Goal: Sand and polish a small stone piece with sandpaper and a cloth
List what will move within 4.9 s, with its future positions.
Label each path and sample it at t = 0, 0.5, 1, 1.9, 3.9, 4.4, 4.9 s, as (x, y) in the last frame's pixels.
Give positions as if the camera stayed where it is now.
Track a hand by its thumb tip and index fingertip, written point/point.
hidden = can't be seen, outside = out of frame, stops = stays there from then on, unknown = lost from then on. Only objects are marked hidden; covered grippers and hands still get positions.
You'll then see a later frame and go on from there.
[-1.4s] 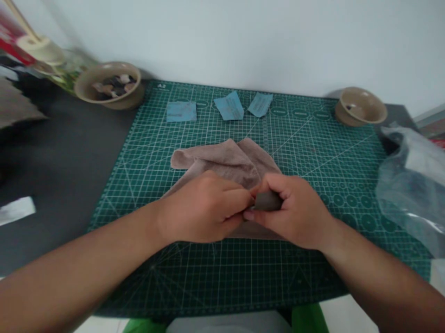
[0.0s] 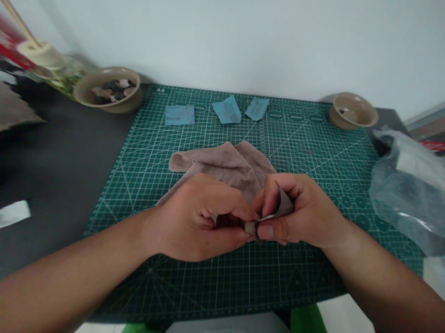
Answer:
small brown stone piece: (250, 228) (250, 229) (249, 226) (245, 217) hidden hidden hidden
folded dark sandpaper: (280, 206) (289, 203) (289, 204) (297, 200) (270, 189) (270, 192) hidden
left hand: (254, 232)/(248, 231) (258, 240)/(255, 229) (260, 241)/(251, 230) (254, 231)/(250, 225) outside/(224, 322) unknown
right hand: (258, 242)/(267, 217) (273, 237)/(268, 215) (274, 242)/(274, 218) (279, 237)/(281, 216) (244, 209)/(257, 203) (243, 211)/(257, 206) unknown

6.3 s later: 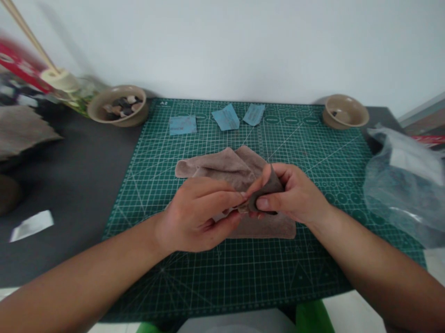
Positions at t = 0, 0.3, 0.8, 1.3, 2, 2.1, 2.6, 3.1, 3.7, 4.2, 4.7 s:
small brown stone piece: (243, 209) (241, 208) (240, 210) hidden hidden hidden (246, 218) (246, 217) (245, 216) (245, 220) (246, 224)
folded dark sandpaper: (270, 189) (271, 191) (271, 195) (259, 199) (261, 200) (257, 201) (277, 202) (269, 201) (274, 201) (280, 202) (281, 206)
left hand: (241, 209)/(249, 205) (239, 210)/(247, 204) (238, 214)/(249, 206) (240, 211)/(237, 216) (241, 209)/(235, 218) (241, 205)/(233, 213) (245, 218)/(252, 213) (243, 215)/(250, 213) (244, 216)/(248, 214) (248, 226)/(258, 213) (248, 232)/(256, 219)
right hand: (257, 208)/(258, 195) (259, 210)/(265, 195) (258, 219)/(267, 203) (235, 220)/(252, 210) (239, 217)/(259, 209) (240, 211)/(255, 206) (251, 224)/(267, 214) (242, 223)/(267, 211) (248, 224)/(267, 213) (259, 232)/(274, 216) (261, 238)/(269, 220)

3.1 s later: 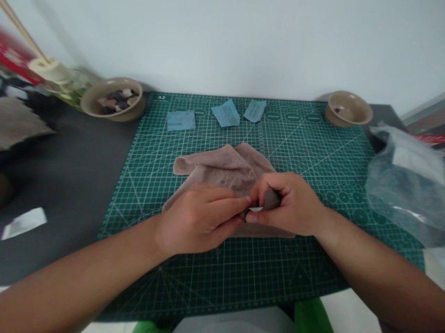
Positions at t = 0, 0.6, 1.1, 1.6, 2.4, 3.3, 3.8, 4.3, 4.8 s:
small brown stone piece: (246, 216) (245, 215) (246, 219) (246, 223) (246, 225) (235, 197) (200, 173) (204, 151) (227, 184)
folded dark sandpaper: (270, 200) (275, 200) (282, 201) (283, 205) (281, 207) (267, 218) (263, 220) (264, 224) (288, 170)
pinkish-brown cloth: (229, 179) (229, 179) (229, 179) (229, 179) (229, 179) (232, 216) (219, 210) (220, 203) (236, 205)
left hand: (243, 214)/(250, 212) (245, 215)/(248, 213) (248, 226)/(259, 213) (248, 232)/(257, 218) (248, 231)/(256, 223) (233, 200)/(231, 201) (205, 179)/(198, 182) (208, 154)/(208, 154) (227, 189)/(229, 186)
right hand: (243, 222)/(268, 210) (249, 223)/(268, 211) (260, 232)/(276, 216) (262, 238)/(270, 219) (258, 242)/(269, 223) (256, 240)/(266, 230) (255, 238)/(259, 230) (255, 246)/(260, 235) (263, 180)/(273, 175)

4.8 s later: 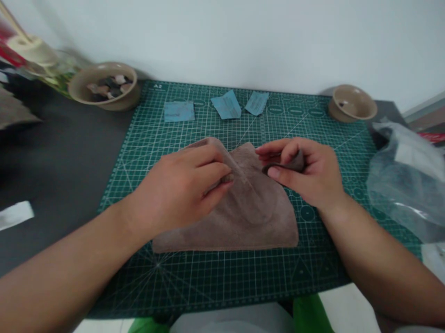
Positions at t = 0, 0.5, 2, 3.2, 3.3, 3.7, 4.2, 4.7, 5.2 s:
small brown stone piece: (228, 179) hidden (246, 199) (245, 201) (245, 201) (245, 201) (245, 203) (245, 204) (243, 205)
folded dark sandpaper: (293, 164) (273, 166) (275, 186) (273, 188) (273, 188) (272, 189) (271, 189) (271, 190) (268, 192)
pinkish-brown cloth: (238, 200) (238, 194) (238, 168) stops
left hand: (228, 184)/(230, 180) (230, 191)/(226, 192) (240, 200)/(256, 195) (240, 202)/(254, 194) (241, 204)/(254, 193) (243, 205)/(254, 193) (242, 205)/(253, 195) (243, 206)/(251, 197) (242, 206)/(250, 200)
right hand: (266, 174)/(276, 169) (265, 170)/(264, 165) (250, 204)/(267, 198) (252, 203)/(270, 200) (253, 203)/(270, 200) (253, 203)/(268, 201) (252, 205)/(261, 203) (252, 205)/(261, 203) (245, 208)/(261, 204)

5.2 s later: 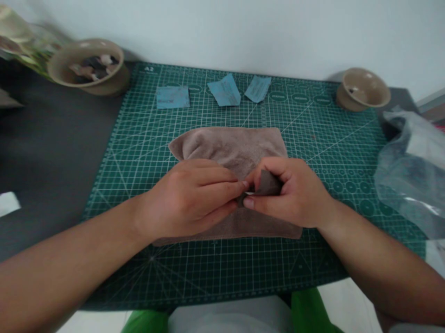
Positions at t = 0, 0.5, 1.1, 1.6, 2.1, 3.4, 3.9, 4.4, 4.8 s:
small brown stone piece: (240, 199) hidden hidden (242, 214) (240, 213) hidden hidden (244, 221) (245, 225)
folded dark sandpaper: (268, 185) (268, 192) (266, 193) (275, 194) hidden (267, 196) (262, 194) (280, 197) (282, 199)
left hand: (239, 199)/(248, 193) (243, 207)/(239, 213) (241, 208)/(239, 216) (244, 211)/(241, 215) (244, 210)/(238, 213) (245, 213)/(235, 221) (243, 207)/(232, 219) (248, 222)/(239, 223) (248, 223)/(244, 222)
right hand: (243, 202)/(261, 197) (239, 216)/(264, 204) (239, 220)/(261, 206) (240, 220)/(263, 207) unknown

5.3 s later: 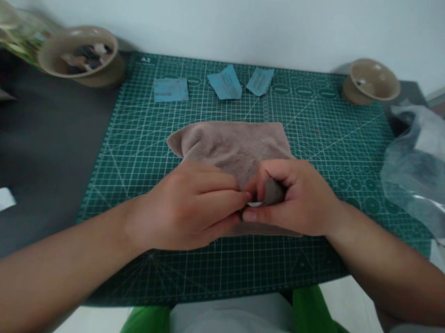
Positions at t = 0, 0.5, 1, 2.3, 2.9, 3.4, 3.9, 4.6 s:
folded dark sandpaper: (272, 192) (263, 196) (265, 194) (271, 191) (278, 199) (268, 197) (269, 197) (273, 197)
left hand: (247, 211)/(236, 214) (246, 209)/(230, 220) (245, 211)/(234, 218) (246, 212)/(233, 219) (247, 220)/(238, 224) (246, 212)/(235, 222) (246, 213)/(237, 222) (248, 218)/(236, 225)

